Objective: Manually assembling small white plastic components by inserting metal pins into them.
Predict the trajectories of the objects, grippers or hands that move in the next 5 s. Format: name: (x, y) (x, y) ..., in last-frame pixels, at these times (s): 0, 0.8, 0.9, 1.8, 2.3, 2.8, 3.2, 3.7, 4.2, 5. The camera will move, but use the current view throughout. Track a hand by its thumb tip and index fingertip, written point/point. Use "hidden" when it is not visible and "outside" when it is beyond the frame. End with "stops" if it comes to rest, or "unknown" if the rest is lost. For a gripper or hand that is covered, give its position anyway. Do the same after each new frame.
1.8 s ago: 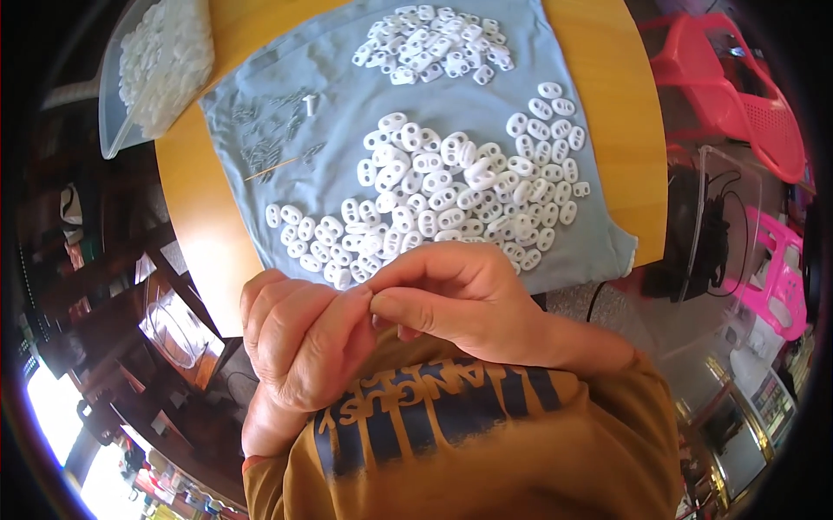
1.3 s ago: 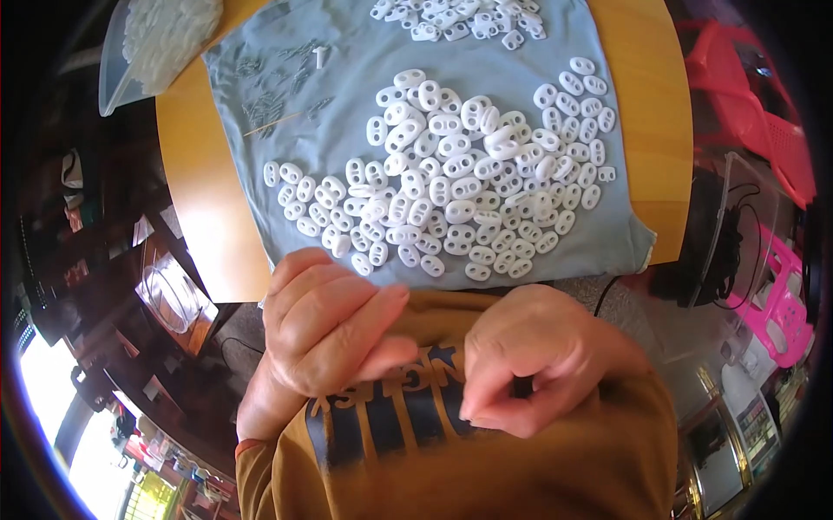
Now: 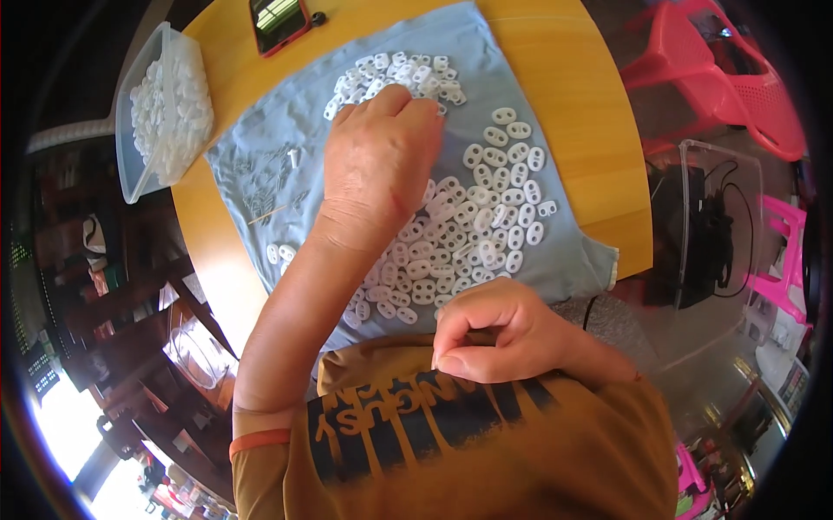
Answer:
small metal spring: hidden (440, 339) (441, 336) (404, 295) (404, 288) (400, 280) (411, 285) (401, 288) (347, 279) (335, 293)
small white plastic insert: hidden hidden hidden (400, 294) (399, 294) (393, 279) (403, 289) (401, 290) (339, 278) (310, 291)
left hand: (429, 130)/(426, 125) (433, 123)/(434, 110) (429, 120)/(429, 108) (390, 304)/(383, 283) (391, 304)/(387, 286) (389, 296)/(387, 276) (384, 289)/(389, 272) (385, 288)/(393, 279) (332, 294)/(330, 280) (304, 304)/(301, 272)
right hand: (451, 366)/(454, 369) (454, 337)/(452, 343) (455, 333)/(453, 339) (426, 290)/(414, 290) (422, 296)/(417, 293) (411, 286)/(406, 287) (422, 285)/(417, 283) (412, 290)/(403, 288) (352, 280)/(355, 279) (368, 168)/(365, 157)

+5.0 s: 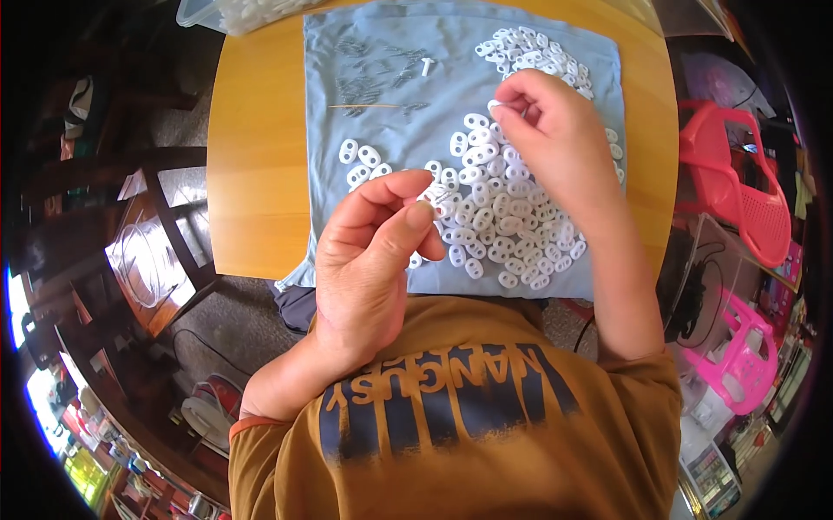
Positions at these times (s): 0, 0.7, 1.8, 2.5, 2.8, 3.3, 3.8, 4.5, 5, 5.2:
small white plastic insert: (428, 200) (458, 218) (459, 219) (465, 218) (473, 219) (475, 226) (493, 242) (497, 257) hidden hidden
white oval two-hole plastic shell: (496, 108) (500, 199) (491, 210) (482, 213) (487, 208) (483, 209) (495, 231) (499, 248) outside hidden
left hand: (416, 212)/(420, 176) (443, 228)/(453, 196) (445, 225)/(455, 201) (452, 223)/(463, 194) (459, 231)/(466, 193) (459, 239)/(465, 181) (475, 267)/(476, 208) (477, 286)/(483, 231) outside (339, 36)/(344, 23)
right hand: (507, 115)/(505, 104) (531, 196)/(495, 173) (513, 205)/(495, 187) (498, 208)/(492, 193) (504, 202)/(492, 188) (488, 237)/(480, 178) (501, 259)/(483, 193) (501, 275)/(493, 212) (510, 262)/(509, 210) (496, 267)/(489, 238)

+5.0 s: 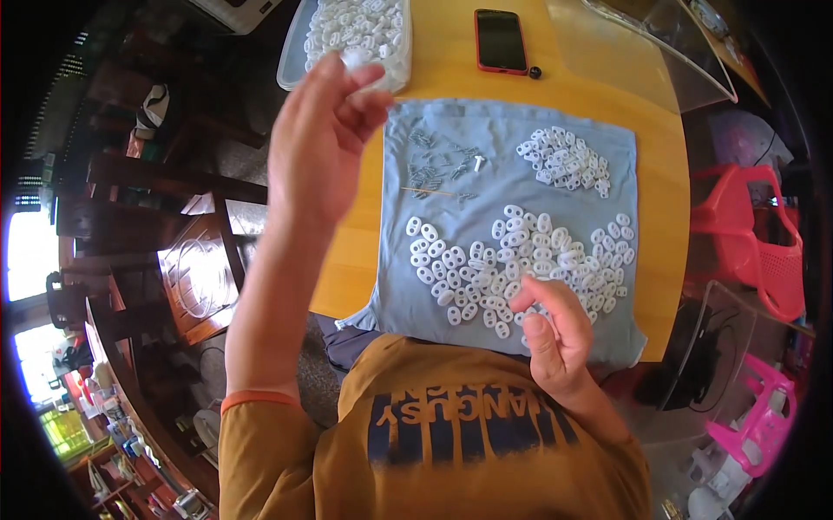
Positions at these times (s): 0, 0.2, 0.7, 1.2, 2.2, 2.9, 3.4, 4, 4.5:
small white plastic insert: hidden hidden hidden hidden (561, 248) (550, 270) (514, 271) (484, 268) (467, 300)
small white plastic insert: hidden hidden hidden hidden (558, 258) (552, 273) (522, 277) (509, 268) hidden
left hand: (348, 87)/(370, 90) (418, 142)/(418, 123) (496, 203)/(501, 191) (538, 182)/(536, 172) (558, 243)/(554, 249) (531, 277)/(546, 259) (505, 271)/(504, 265) (471, 261)/(476, 265) (459, 300)/(462, 295)
right hand: (525, 318)/(527, 279) (515, 322)/(511, 300) (489, 340)/(487, 322) (503, 328)/(506, 310) (576, 275)/(583, 235) (553, 278)/(545, 265) (523, 280)/(529, 267) (515, 269)/(517, 258) (507, 208)/(512, 200)

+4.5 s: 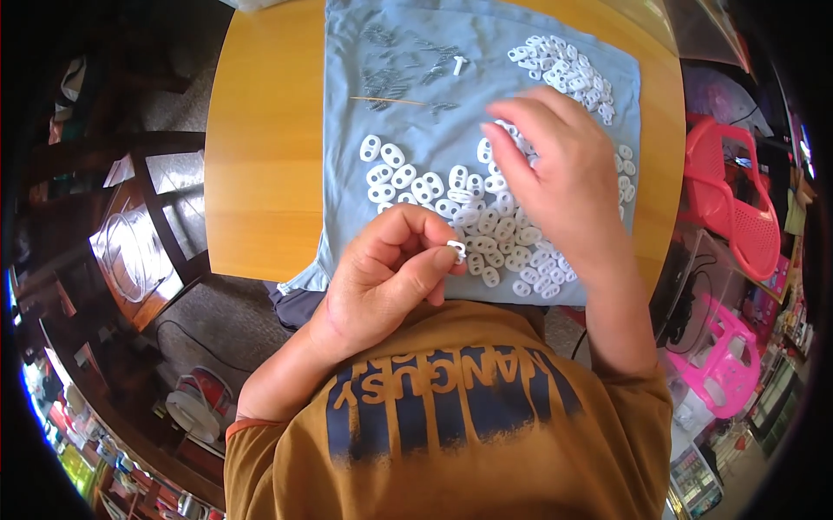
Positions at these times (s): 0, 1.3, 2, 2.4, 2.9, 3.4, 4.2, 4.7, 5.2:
small metal spring: hidden hidden hidden hidden (493, 242) (477, 264) (471, 264) (469, 262) (472, 256)
left hand: (445, 252)/(448, 244) (396, 214)/(411, 195) (419, 237)/(413, 237) (428, 255)/(426, 258) (440, 262)/(463, 220) (442, 273)/(451, 251) (437, 266)/(447, 244) (438, 261)/(440, 245) (442, 272)/(442, 258)
right hand: (505, 128)/(513, 118) (479, 191)/(495, 182) (467, 243)/(467, 223) (467, 265)/(450, 255) (514, 241)/(495, 236) (503, 266)/(486, 261) (493, 270)/(476, 265) (484, 271)/(475, 258) (496, 259)/(477, 252)

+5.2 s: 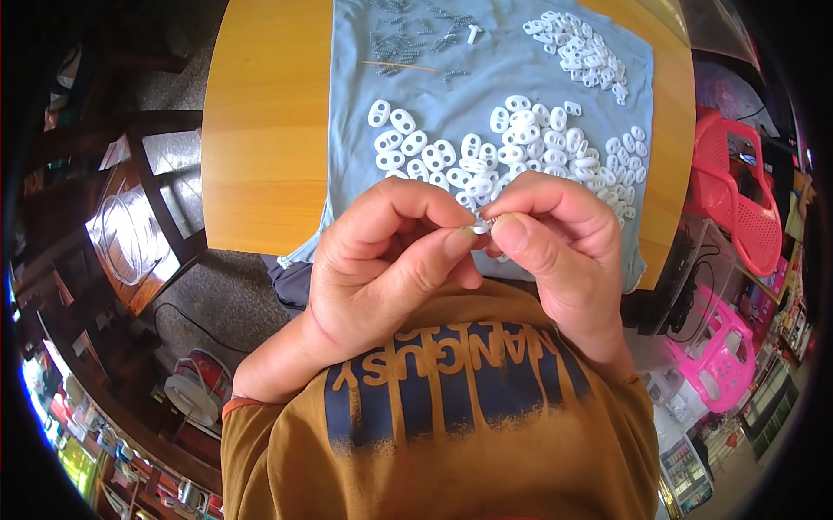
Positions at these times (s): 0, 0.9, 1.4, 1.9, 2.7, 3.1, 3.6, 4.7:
small white plastic insert: (479, 226) (471, 224) (465, 218) (465, 219) (474, 216) (467, 226) (458, 211) (459, 199)
small metal spring: (491, 222) (487, 228) (483, 227) (483, 224) (487, 219) (477, 231) (476, 214) (482, 207)
left hand: (458, 239)/(457, 225) (454, 241)/(452, 204) (450, 239)/(445, 201) (451, 238)/(444, 203) (460, 238)/(458, 211) (457, 243)/(457, 219) (451, 223)/(446, 200) (451, 222)/(447, 175)
right hand: (517, 226)/(495, 219) (503, 237)/(489, 225) (497, 239)/(489, 226) (497, 235)/(487, 221) (497, 236)/(495, 219) (486, 239)/(487, 229) (503, 220)/(506, 200) (553, 160)/(521, 129)

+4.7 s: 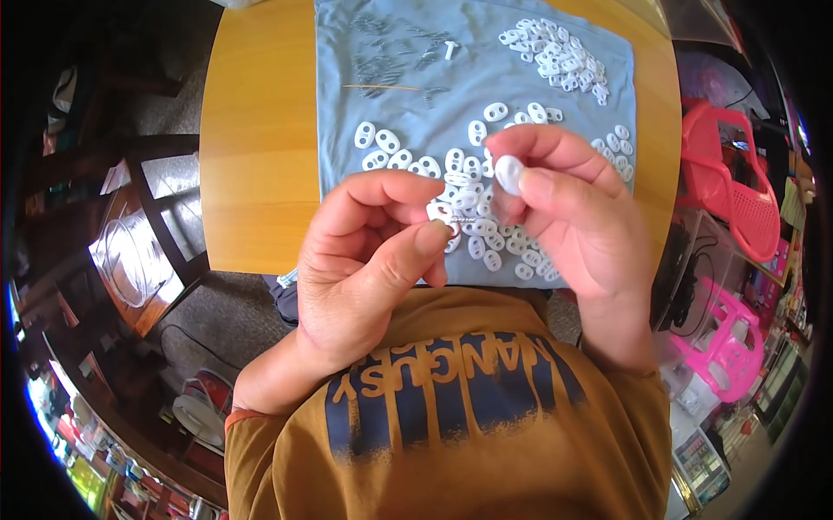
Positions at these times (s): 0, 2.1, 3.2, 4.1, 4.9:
small white plastic insert: (440, 213) (455, 217) hidden (472, 238) (474, 235)
white oval two-hole plastic shell: (510, 174) (508, 196) (491, 221) stops
left hand: (434, 235)/(427, 191) (439, 225)/(446, 212) unknown
right hand: (529, 168)/(497, 141) (536, 199)/(503, 170) (517, 226)/(487, 200) (500, 240)/(477, 206) (502, 235)/(478, 198)

